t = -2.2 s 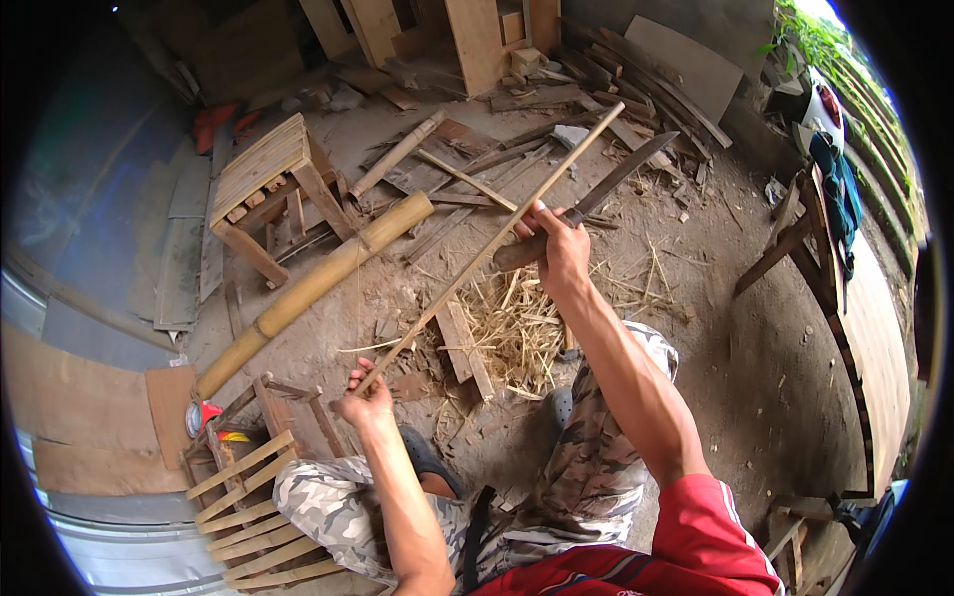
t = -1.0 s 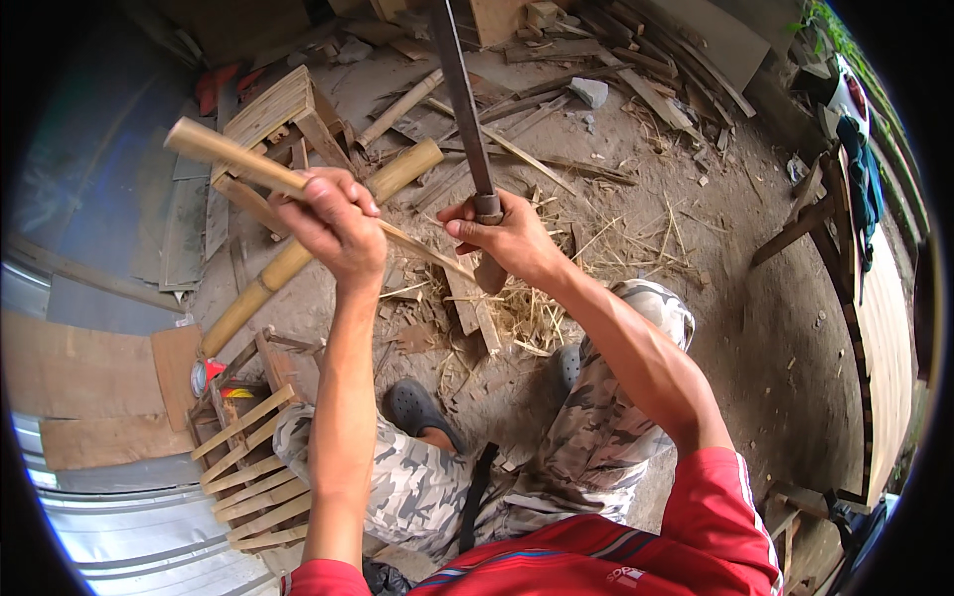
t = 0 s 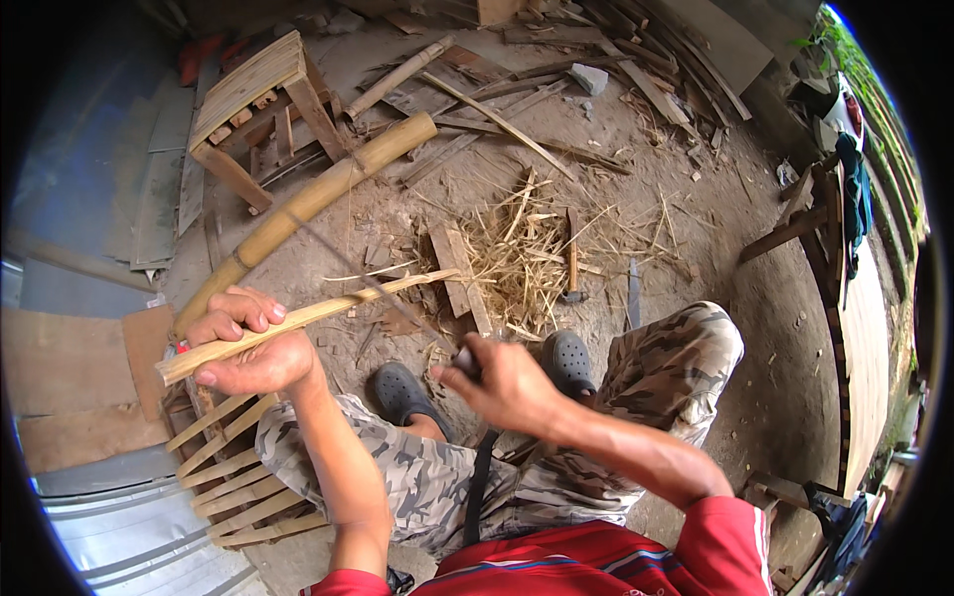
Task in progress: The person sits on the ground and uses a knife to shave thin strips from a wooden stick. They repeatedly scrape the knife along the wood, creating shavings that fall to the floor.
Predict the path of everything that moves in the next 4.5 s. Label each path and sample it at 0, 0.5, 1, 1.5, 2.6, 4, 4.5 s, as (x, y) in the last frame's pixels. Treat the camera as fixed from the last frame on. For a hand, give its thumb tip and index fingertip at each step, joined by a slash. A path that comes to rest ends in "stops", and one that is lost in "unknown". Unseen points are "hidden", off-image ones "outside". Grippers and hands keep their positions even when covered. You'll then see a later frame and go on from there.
machete with dark blade: (373, 286) (295, 365) (310, 359) (315, 350) (382, 314) (414, 294) (384, 317)
thin bamboo strip: (320, 310) (317, 333) (317, 337) (322, 341) (329, 327) (335, 323) (335, 320)
left hand: (192, 382)/(235, 330) (181, 425)/(219, 375) (189, 426)/(230, 374) (210, 440)/(245, 376) (171, 421)/(202, 376) (171, 354)/(212, 380) (175, 350)/(211, 377)
right hand: (438, 371)/(470, 367) (385, 421)/(399, 408) (401, 418)/(412, 406) (412, 409)/(425, 401) (441, 355)/(449, 353) (442, 346)/(449, 347) (441, 357)/(447, 357)

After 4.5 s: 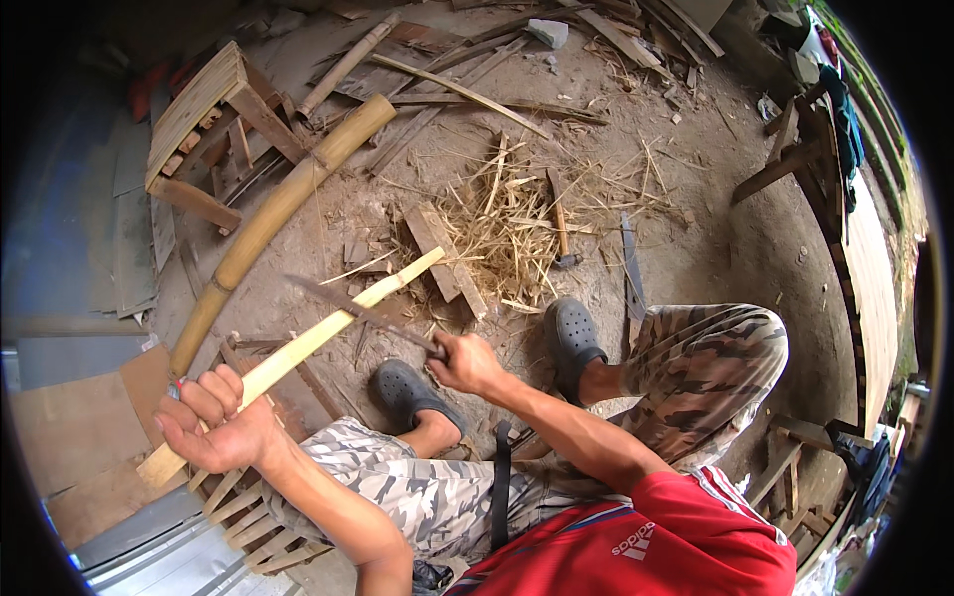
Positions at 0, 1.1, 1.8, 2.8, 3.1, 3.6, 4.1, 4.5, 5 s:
machete with dark blade: (373, 316) (367, 312) (432, 296) (363, 308) (376, 300) (349, 332) (379, 316) (475, 278) (471, 274)
left hand: (154, 411)/(198, 429) (157, 422)/(197, 435) (153, 418)/(198, 422) (162, 475)/(191, 417) (164, 475)/(191, 416) (163, 477)/(193, 420) (160, 473)/(189, 422) (149, 460)/(181, 414) (138, 448)/(173, 405)
right hand: (440, 348)/(446, 346) (427, 349)/(435, 349) (460, 336)/(466, 338) (434, 367)/(446, 368) (439, 355)/(450, 356) (439, 361)/(450, 356) (453, 339)/(460, 338) (500, 306)/(504, 311) (499, 307)/(505, 313)

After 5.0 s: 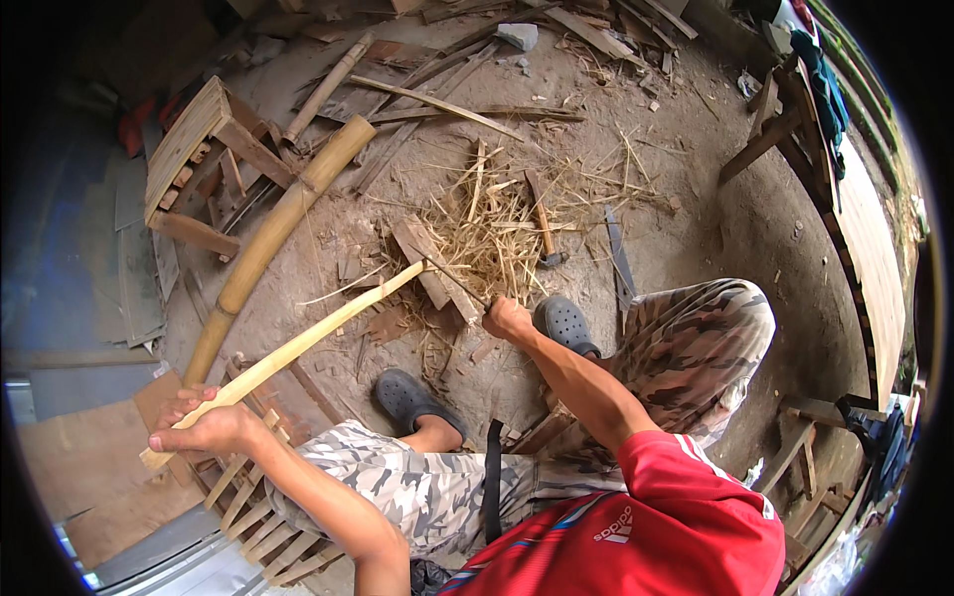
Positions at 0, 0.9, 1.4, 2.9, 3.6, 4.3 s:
machete with dark blade: (459, 283) (467, 286) (476, 272) (382, 242) (409, 241) (419, 247)
thin bamboo strip: (298, 346) (295, 353) (240, 384) (199, 381) (202, 473) (209, 467)
left hand: (150, 453)/(181, 416) (157, 466)/(198, 418) (184, 452)/(197, 383) (240, 328)/(239, 302) (260, 425)/(246, 415) (271, 419)/(258, 416)
right hand: (489, 313)/(496, 317) (497, 314)/(502, 322) (515, 291)/(520, 288) (436, 244)/(446, 219) (467, 246)/(478, 219) (475, 251)/(485, 225)

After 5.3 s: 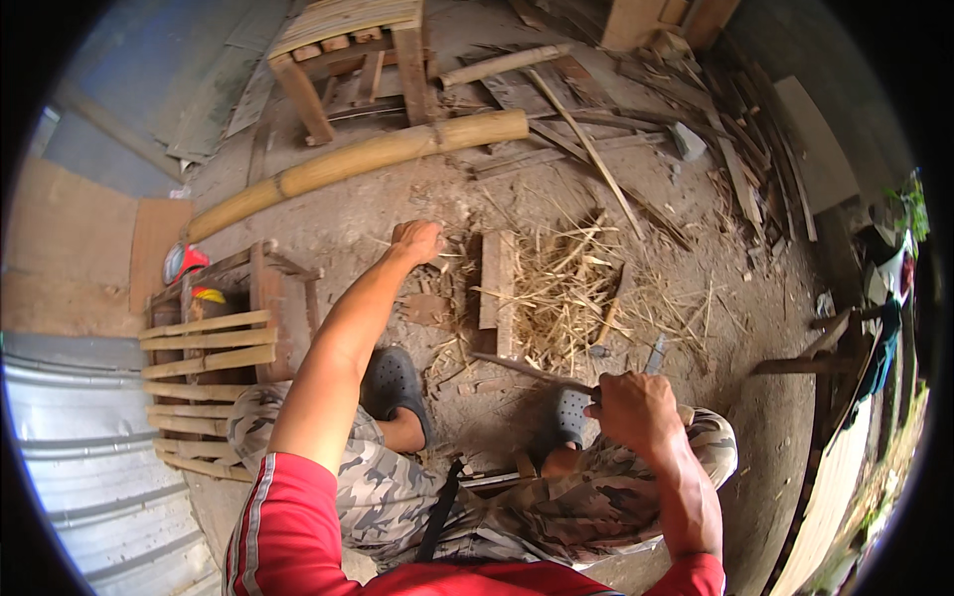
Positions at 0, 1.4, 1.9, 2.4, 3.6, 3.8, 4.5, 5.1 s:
machete with dark blade: (544, 375) (683, 323) (645, 287) (596, 261) (393, 321) (339, 344) (332, 357) (431, 302)
wider pale bamboo strip: (590, 149) (550, 160) (421, 244) (353, 261) (371, 343) (374, 351) (382, 350) (355, 314)
left hand: (443, 242)/(436, 236) (535, 200)/(529, 211) (310, 253)/(289, 225) (163, 214)/(179, 206) (153, 363)/(213, 406) (158, 378)/(215, 417) (159, 387)/(218, 421) (151, 304)/(197, 355)
right hand: (588, 412)/(612, 406) (696, 386)/(713, 391) (665, 346)/(687, 342) (631, 319)/(652, 313) (428, 413)/(445, 409) (415, 426)/(429, 418) (418, 421)/(431, 410) (461, 369)/(466, 369)

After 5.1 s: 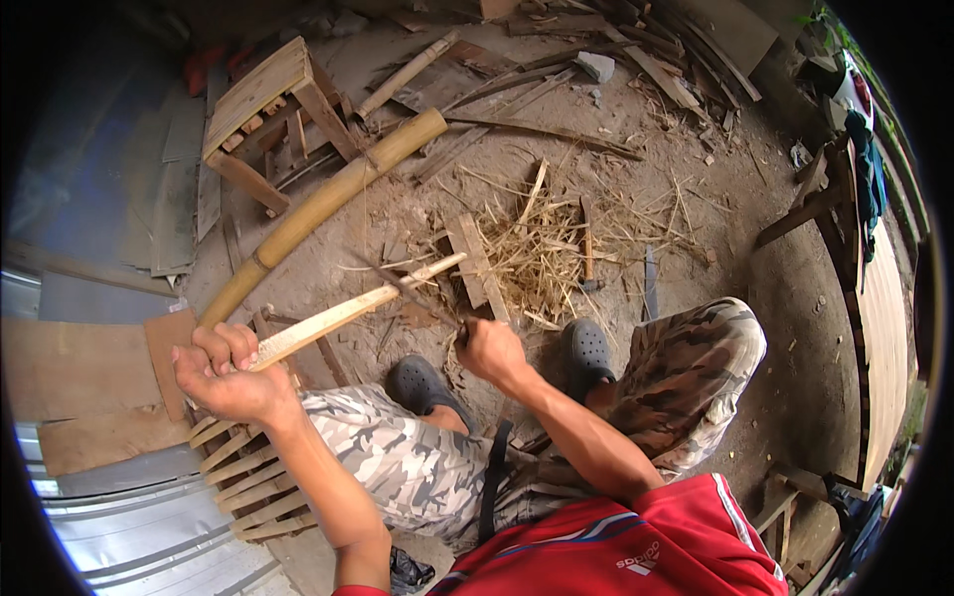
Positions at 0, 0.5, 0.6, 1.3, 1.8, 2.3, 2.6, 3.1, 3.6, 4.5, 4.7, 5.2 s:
machete with dark blade: (414, 295) (358, 305) (456, 284) (450, 280) (435, 286) (494, 296) (409, 283) (431, 296) (449, 302) (405, 304) (456, 304) (454, 310)
wider pale bamboo strip: (335, 316) (329, 307) (343, 299) (331, 269) (340, 260) (339, 270) (338, 277) (339, 285) (338, 284) (341, 293) stops
left hand: (173, 348)/(217, 379) (169, 324)/(207, 359) (171, 315)/(208, 351) (206, 250)/(240, 266) (212, 210)/(231, 255) (220, 231)/(238, 272) (208, 243)/(227, 284) (206, 260)/(227, 298) (201, 260)/(222, 298) (194, 279)/(212, 314) (198, 275)/(216, 311) (201, 276)/(221, 312)
right hand: (463, 343)/(469, 343) (437, 339)/(444, 332) (465, 323)/(473, 323) (479, 325)/(487, 329) (458, 335)/(468, 343) (510, 332)/(518, 338) (458, 334)/(465, 336) (466, 342)/(474, 345) (482, 350)/(489, 353) (461, 350)/(470, 352) (483, 340)/(488, 344) (485, 351)/(491, 349)

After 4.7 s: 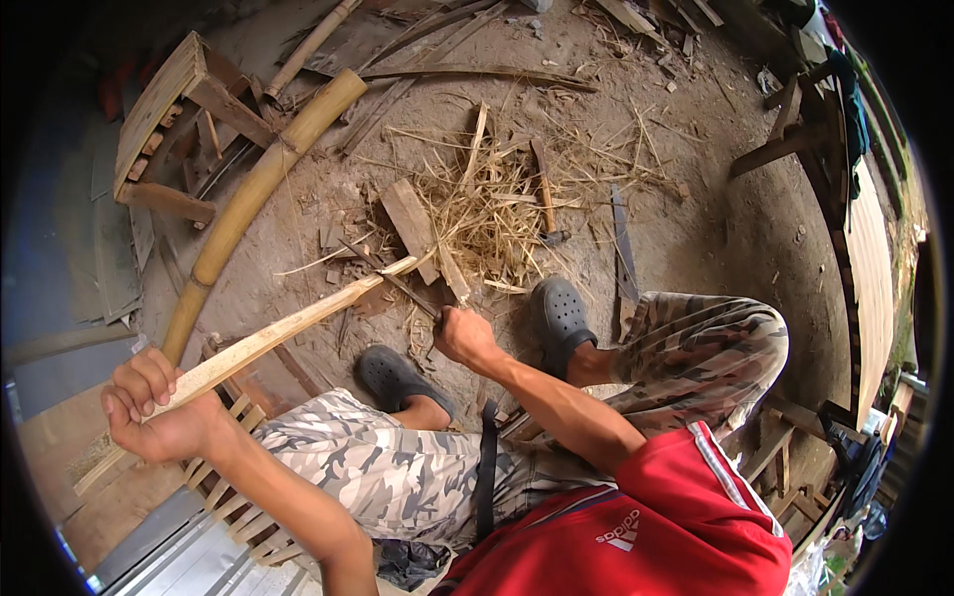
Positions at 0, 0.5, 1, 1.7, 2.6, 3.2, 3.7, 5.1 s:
machete with dark blade: (402, 288) (402, 295) (434, 286) (424, 294) (371, 316) (406, 293) (381, 290) (608, 65)
wider pale bamboo strip: (253, 346) (249, 352) (248, 354) (247, 357) (234, 379) (253, 388) (241, 377) (380, 190)
right hand: (440, 322)/(447, 324) (444, 333)/(451, 328) (464, 325)/(469, 326) (448, 327)/(455, 328) (415, 353)/(426, 354) (425, 338)/(434, 338) (427, 340)/(437, 339) (552, 63)/(540, 72)

